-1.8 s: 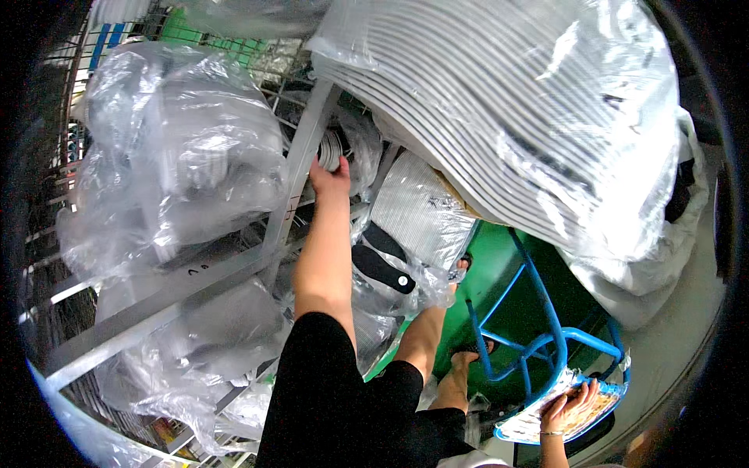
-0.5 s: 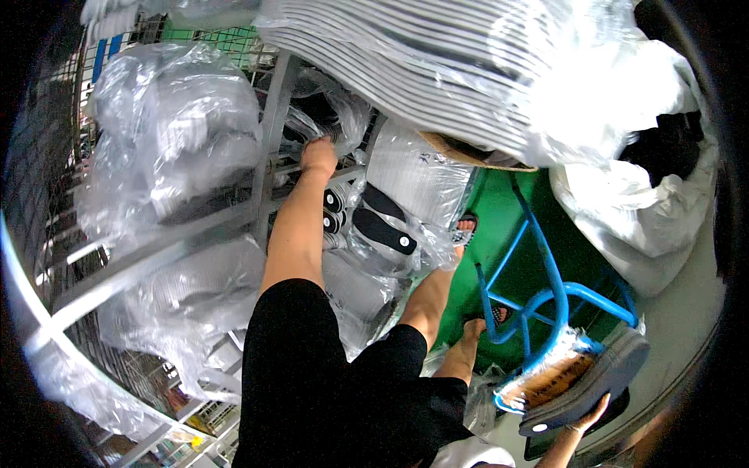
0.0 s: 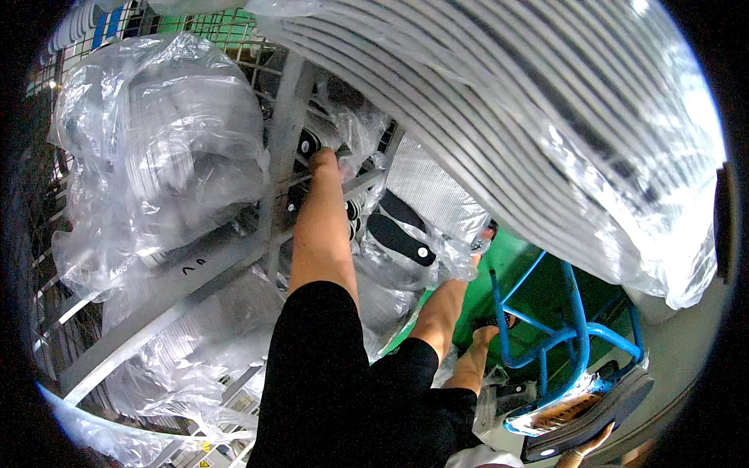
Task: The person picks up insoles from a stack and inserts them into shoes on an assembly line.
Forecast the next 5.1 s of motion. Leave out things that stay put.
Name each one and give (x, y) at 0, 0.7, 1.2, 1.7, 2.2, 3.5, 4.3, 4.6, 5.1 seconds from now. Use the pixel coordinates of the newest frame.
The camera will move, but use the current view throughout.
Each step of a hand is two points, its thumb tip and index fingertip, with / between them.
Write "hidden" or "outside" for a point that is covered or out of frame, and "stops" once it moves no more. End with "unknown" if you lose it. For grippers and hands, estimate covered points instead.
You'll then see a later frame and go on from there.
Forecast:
thick stack of black insoles: (591, 418) (592, 415) (596, 410) (597, 392) outside outside outside stops
thick stack of black insoles: (309, 144) (323, 132) (348, 171) (398, 249) (488, 463) outside outside outside outside
left hand: (335, 172)/(324, 157) (305, 133)/(313, 135) (293, 127)/(306, 122) (403, 324)/(417, 315) outside outside outside outside outside
right hand: (615, 421)/(607, 405) (616, 423)/(609, 406) (617, 416)/(610, 399) (616, 395)/(615, 377) outside outside outside outside outside

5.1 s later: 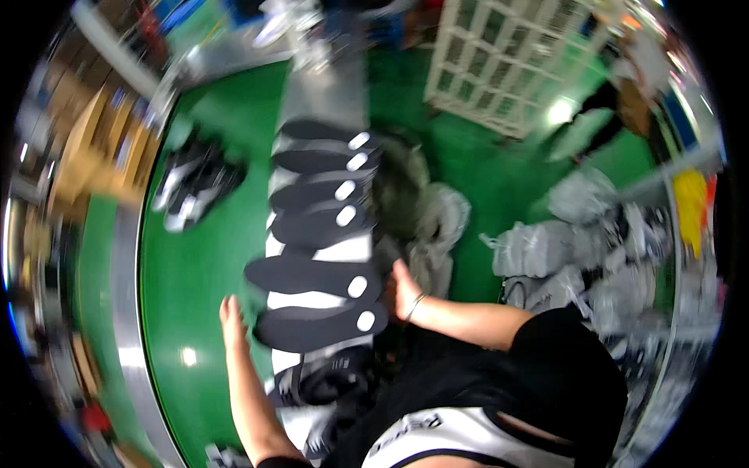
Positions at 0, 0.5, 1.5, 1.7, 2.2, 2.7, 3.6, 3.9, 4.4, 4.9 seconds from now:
thick stack of black insoles: (314, 277) (317, 275) (324, 277) (272, 285) (278, 285) (307, 280) stops
thin bunch of black insoles: hidden hidden hidden (380, 278) (434, 241) (385, 206) (312, 274) (311, 272) (316, 282) (309, 280)
left hand: (232, 296)/(229, 298) (244, 260)/(257, 263) (274, 275)/(269, 263) (208, 294)/(215, 277) (206, 287)/(215, 277) (245, 257)/(234, 245) (305, 310)/(261, 265) (307, 308)/(263, 270) (306, 297)/(280, 262) (308, 298)/(272, 268)
right hand: (397, 258)/(378, 270) (373, 242)/(366, 253) (398, 239)/(385, 246) (381, 260)/(378, 254) (501, 217)/(480, 202) (489, 221)/(474, 190) (383, 267)/(376, 244) (380, 271)/(375, 249) (374, 280)/(368, 239) (366, 285)/(363, 237)

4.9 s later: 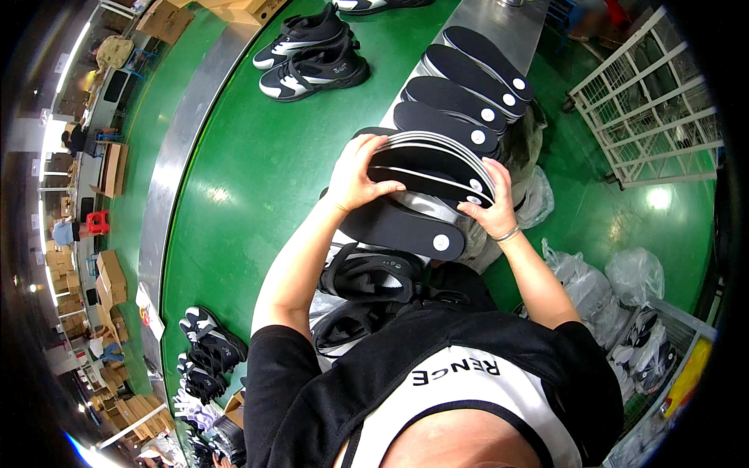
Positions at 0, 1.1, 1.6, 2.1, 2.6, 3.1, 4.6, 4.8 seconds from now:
thin bunch of black insoles: (431, 166) (426, 160) (414, 159) stops
black and grey sneaker: (353, 322) (353, 322) (353, 322) (353, 322) (353, 322) (353, 322) (311, 332) (306, 325)
black and grey sneaker: (372, 275) (372, 275) (372, 275) (372, 275) (372, 275) (372, 275) (336, 271) (336, 272)
left hand: (399, 187)/(383, 139) (368, 126)/(368, 131) (342, 110)/(341, 112) (330, 138)/(320, 141) (354, 190)/(338, 187) (334, 223)/(306, 204) (334, 305)/(291, 285) (331, 303)/(304, 289)
right hand: (459, 207)/(485, 163) (512, 161)/(497, 157) (491, 177)/(480, 175) (431, 203)/(434, 156) (440, 144)/(439, 116) (444, 145)/(459, 123) (371, 295)/(376, 290) (387, 305)/(391, 293)

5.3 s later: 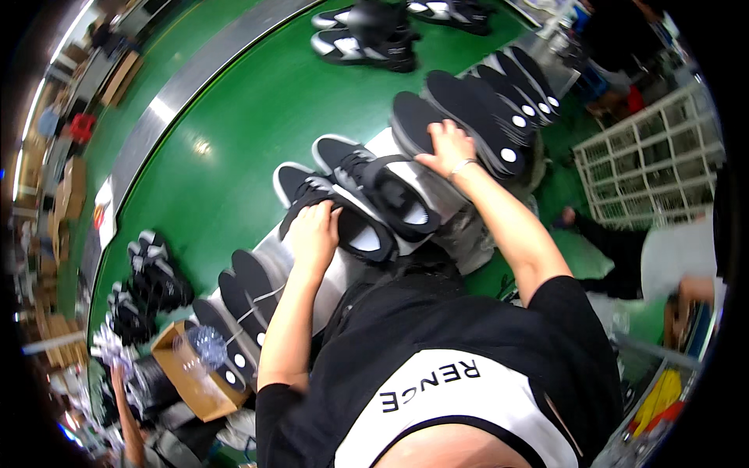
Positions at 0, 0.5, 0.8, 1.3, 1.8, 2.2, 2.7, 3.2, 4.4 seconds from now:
black and grey sneaker: (334, 214) (330, 220) (322, 216) (323, 218) (325, 213) (326, 218) (324, 221) (286, 246) (285, 228)
single black insole: (431, 131) (366, 203) (339, 216) (347, 229) (347, 217) (348, 228) (356, 241) (298, 277) hidden
left hand: (337, 210)/(327, 205) (314, 196)/(320, 200) (315, 191)/(318, 193) (314, 194)/(317, 198) (310, 196)/(317, 198) (309, 197)/(312, 198) (320, 202)/(322, 202) (279, 238)/(274, 229) (402, 212)/(361, 157)
right hand: (423, 159)/(437, 132) (412, 215)/(420, 209) (351, 233)/(356, 227) (368, 239)/(370, 235) (370, 238)/(370, 231) (378, 251)/(382, 239) (329, 215)/(336, 221) (322, 221)/(326, 225) outside

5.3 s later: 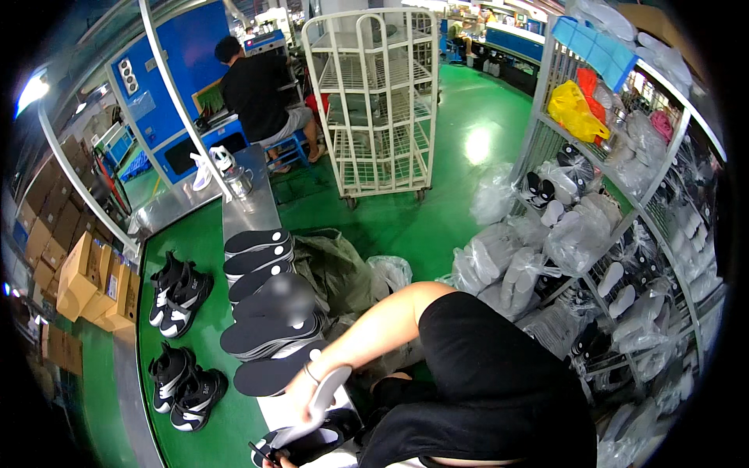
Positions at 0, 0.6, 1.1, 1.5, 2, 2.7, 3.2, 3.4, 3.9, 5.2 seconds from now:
black and grey sneaker: (310, 439) (327, 426) (318, 440) (310, 439) (314, 442) (318, 435) (317, 433) (319, 435) (318, 436) (321, 419)
single black insole: (318, 404) (300, 411) (300, 419) (350, 430) (357, 420) (330, 419) hidden hidden hidden hidden
left hand: (284, 460)/(265, 456) (286, 440)/(273, 435) (280, 442)/(271, 439) (292, 440)/(281, 439) (294, 437)/(288, 439) (296, 435)/(292, 436) (295, 435)/(291, 436) (295, 435)/(292, 435) (300, 435)/(297, 435) unknown
right hand: (305, 420)/(310, 420) (327, 446)/(322, 436) (308, 437)/(316, 435) (359, 440)/(350, 438) (342, 427)/(348, 417) (340, 420)/(343, 415) (347, 414)/(346, 408) (352, 410)/(353, 406) (351, 424)/(343, 415) (340, 398)/(330, 390)

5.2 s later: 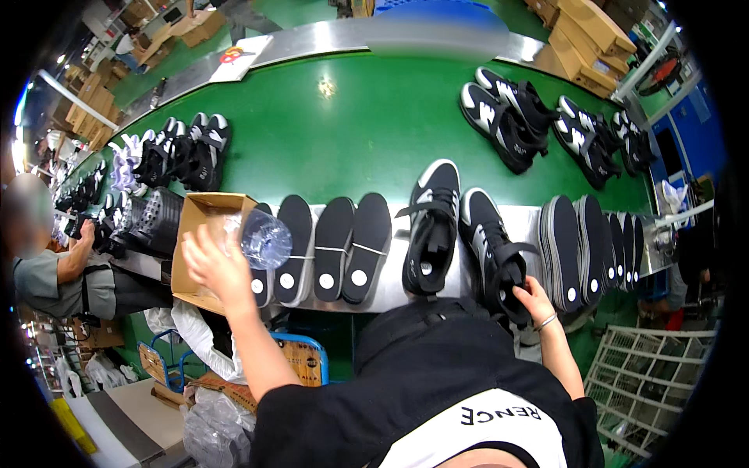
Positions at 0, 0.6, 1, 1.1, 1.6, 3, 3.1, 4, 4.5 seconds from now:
black and grey sneaker: (432, 228) (430, 225) (431, 224) (431, 227) (426, 205) (355, 135) stops
black and grey sneaker: (494, 255) (493, 248) (494, 249) (494, 250) (477, 228) (396, 139) stops
single black insole: hidden (503, 285) (502, 285) (502, 286) (478, 262) hidden hidden hidden hidden
left hand: (232, 233)/(217, 225) (454, 236)/(448, 222) (447, 211)/(440, 206) (445, 199)/(439, 198) (470, 242)/(459, 210) (376, 370)/(363, 391) (372, 365)/(357, 381) (279, 455)/(304, 447) (360, 26)/(474, 39)
right hand: (518, 288)/(521, 278) (513, 282)/(513, 273) (512, 283)/(513, 274) (513, 283)/(512, 275) (502, 274)/(497, 271) (498, 370)/(495, 364) (496, 388)/(491, 382) (509, 269)/(504, 261) (489, 142)/(495, 136)

